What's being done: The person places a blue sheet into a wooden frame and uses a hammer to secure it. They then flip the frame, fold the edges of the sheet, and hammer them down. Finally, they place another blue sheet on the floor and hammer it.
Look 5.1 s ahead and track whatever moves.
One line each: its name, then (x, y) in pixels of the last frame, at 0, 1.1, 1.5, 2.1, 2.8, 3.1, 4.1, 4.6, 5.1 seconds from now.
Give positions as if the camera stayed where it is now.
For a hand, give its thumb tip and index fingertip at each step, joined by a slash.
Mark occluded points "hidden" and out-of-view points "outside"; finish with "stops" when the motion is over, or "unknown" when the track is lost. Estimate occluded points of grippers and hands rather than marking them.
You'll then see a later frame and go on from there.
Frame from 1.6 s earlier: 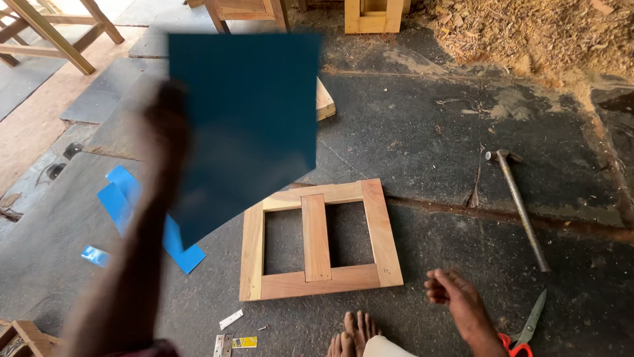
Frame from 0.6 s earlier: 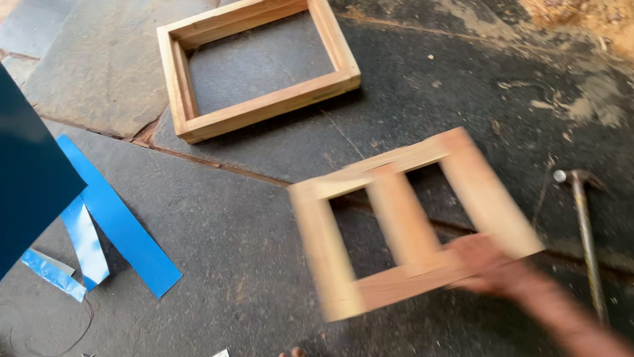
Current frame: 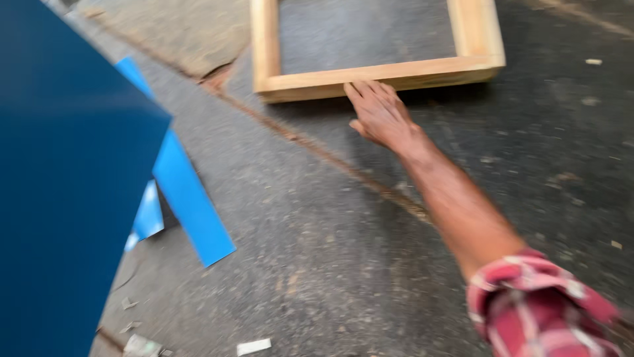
large blue sheet: (64, 188) (390, 177) (590, 227) (523, 227) (506, 230) (502, 236) (523, 238) (503, 237) (533, 222)
rectangular wooden box frame: (374, 30) (448, 214) stops
left hand: (305, 276)/(301, 269) outside/(553, 163) outside outside (563, 321)/(598, 308) (560, 327)/(598, 316) (568, 326)/(611, 319) (564, 326)/(603, 317) (564, 312)/(597, 299)
right hand: (358, 131)/(354, 91) outside/(606, 350) outside/(551, 343) (523, 325)/(499, 329) (530, 339)/(512, 339) (525, 344)/(509, 344) outside outside outside

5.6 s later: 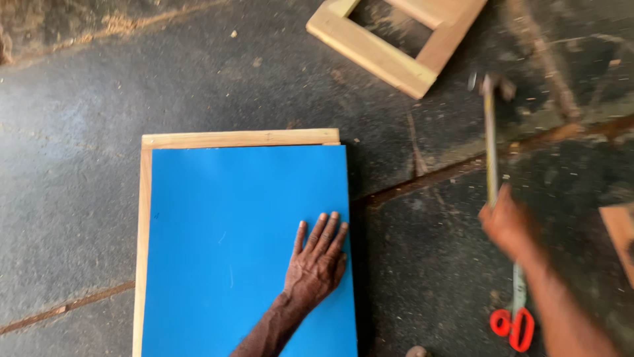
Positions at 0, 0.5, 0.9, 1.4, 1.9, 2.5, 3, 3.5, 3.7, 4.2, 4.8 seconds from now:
large blue sheet: (250, 260) (252, 306) (253, 297) (257, 295) (257, 296) (257, 304) (257, 298) (254, 293) (255, 294) (255, 293) (249, 295)
claw hammer: (491, 159) (512, 263) (514, 303) (514, 303) (514, 303) (504, 256) (435, 335) (399, 335) (395, 332) (415, 350) (411, 341)
left hand: (343, 257)/(344, 223) (346, 276)/(344, 243) (347, 279)/(346, 245) (353, 282)/(348, 247) (352, 278)/(344, 242) (353, 274)/(347, 240) (357, 273)/(346, 238) (354, 271)/(344, 236) (353, 271)/(344, 236) (351, 270)/(341, 236) (341, 266)/(338, 236)
right hand: (484, 207)/(500, 198) (481, 266)/(491, 255) (358, 285)/(357, 286) (360, 292)/(359, 298) (366, 282)/(365, 285) (485, 238)/(502, 230) (410, 276)/(423, 238) (370, 249)/(381, 216) (366, 244)/(376, 212) (378, 244)/(389, 211) (375, 248)/(385, 218)

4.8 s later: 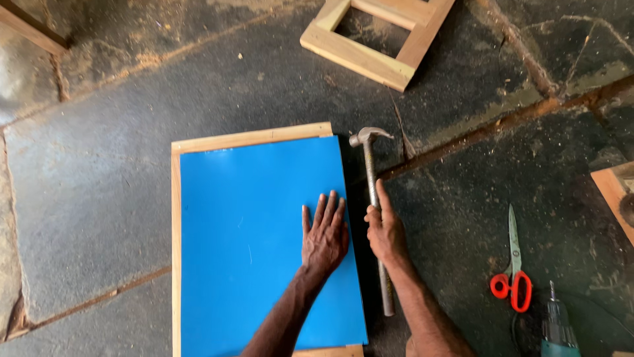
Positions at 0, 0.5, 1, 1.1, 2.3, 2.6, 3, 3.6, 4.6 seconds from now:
large blue sheet: (266, 246) (269, 247) (273, 248) (272, 247) (273, 244) (271, 258) (269, 258) (271, 258) (271, 250)
claw hammer: (375, 208) (419, 231) (419, 231) (419, 231) (419, 231) (419, 231) (419, 231) (419, 231) hidden
left hand: (344, 225)/(341, 199) (346, 227)/(344, 200) (346, 227)/(344, 201) (347, 227)/(343, 200) (351, 242)/(348, 214) (348, 244)/(341, 215) stops
right hand: (373, 209)/(381, 185) (372, 235)/(376, 226) (356, 248)/(356, 255) (356, 248)/(356, 255) (358, 265)/(357, 270) (357, 267)/(355, 273) stops

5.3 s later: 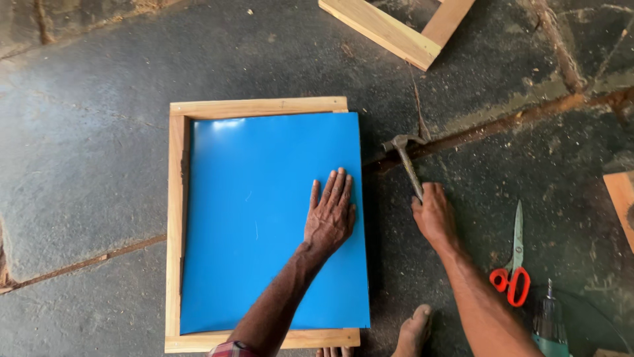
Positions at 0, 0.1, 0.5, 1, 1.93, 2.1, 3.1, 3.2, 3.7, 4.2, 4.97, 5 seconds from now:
large blue sheet: (274, 221) (274, 222) (275, 224) (271, 223) (272, 219) (273, 220) (274, 205) (274, 202) (282, 195) (279, 194) (291, 195) (289, 196)
claw hammer: (420, 195) (421, 199) (399, 182) (383, 194) (388, 211) (410, 219) (393, 249) (384, 249) (428, 265) (439, 298) outside outside
left hand: (353, 207)/(349, 176) (353, 208)/(349, 178) (352, 209)/(349, 179) (349, 208)/(345, 178) (347, 205)/(343, 176) (347, 206)/(343, 177) (343, 197)/(341, 168) (344, 196)/(343, 167) (342, 194)/(344, 167) (344, 197)/(346, 169) (354, 241)/(358, 214) (354, 242)/(359, 215)
right hand: (413, 199)/(423, 186) (412, 201)/(419, 187) (389, 180)/(405, 148) (386, 174)/(400, 146) (381, 181)/(396, 158) (398, 199)/(417, 175) (383, 230)/(406, 206) (376, 225)/(397, 200) (406, 248)/(429, 227) (414, 290)/(437, 263) outside/(426, 323) outside/(422, 322)

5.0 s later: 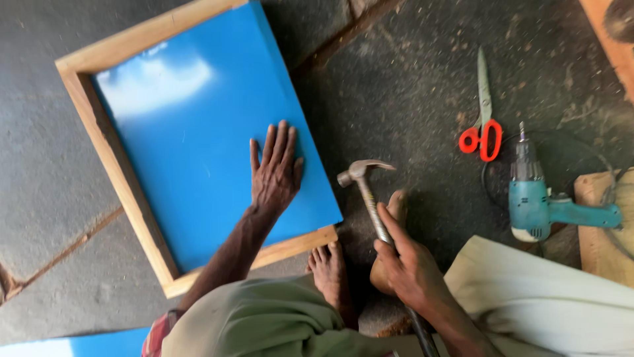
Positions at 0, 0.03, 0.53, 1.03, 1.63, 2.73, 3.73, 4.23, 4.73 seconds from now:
large blue sheet: (213, 137) (211, 138) (209, 142) (205, 144) (219, 158) (216, 177) (217, 179) (231, 177) (234, 171)
claw hammer: (386, 246) (382, 249) (381, 262) (415, 251) (389, 232) (388, 116) (395, 122) stops
left hand: (300, 160)/(293, 130) (301, 161)/(295, 132) (302, 159)/(302, 131) (299, 164)/(298, 136) (303, 172)/(303, 145) (308, 192)/(313, 168) (314, 187)/(305, 159) (322, 185)/(293, 156) (321, 186)/(293, 155)
right hand: (381, 247)/(384, 209) (379, 247)/(381, 209) (374, 252)/(376, 215) (402, 249)/(407, 213) (382, 238)/(393, 201) (367, 125)/(365, 97) (294, 128)/(301, 135) (304, 133)/(309, 135) (305, 128)/(310, 130)

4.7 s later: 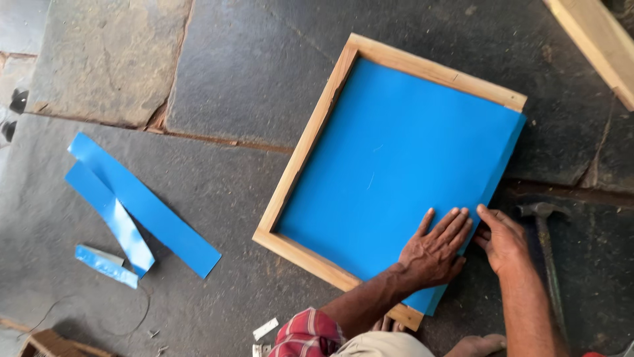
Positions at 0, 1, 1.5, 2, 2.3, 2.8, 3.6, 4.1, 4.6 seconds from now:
large blue sheet: (398, 180) (393, 178) (390, 178) (390, 172) (391, 166) (395, 166) (394, 164) (398, 152) (399, 147)
claw hammer: (549, 266) (540, 285) (522, 204) (537, 241) (516, 262) (524, 299) (496, 310) (459, 305) (473, 311)
left hand: (463, 261)/(470, 220) (463, 249)/(469, 207) (459, 245)/(467, 205) (456, 238)/(459, 197) (451, 235)/(455, 194) (449, 237)/(446, 194) (442, 242)/(437, 190) (437, 256)/(426, 200) (433, 256)/(423, 202)
right hand: (482, 208)/(478, 211) (534, 260)/(539, 247) (536, 179)/(559, 162) (545, 215)/(569, 195) (526, 241)/(552, 221) (519, 286)/(547, 268) (498, 288)/(523, 268) (458, 291)/(483, 273) (470, 298)/(490, 278)

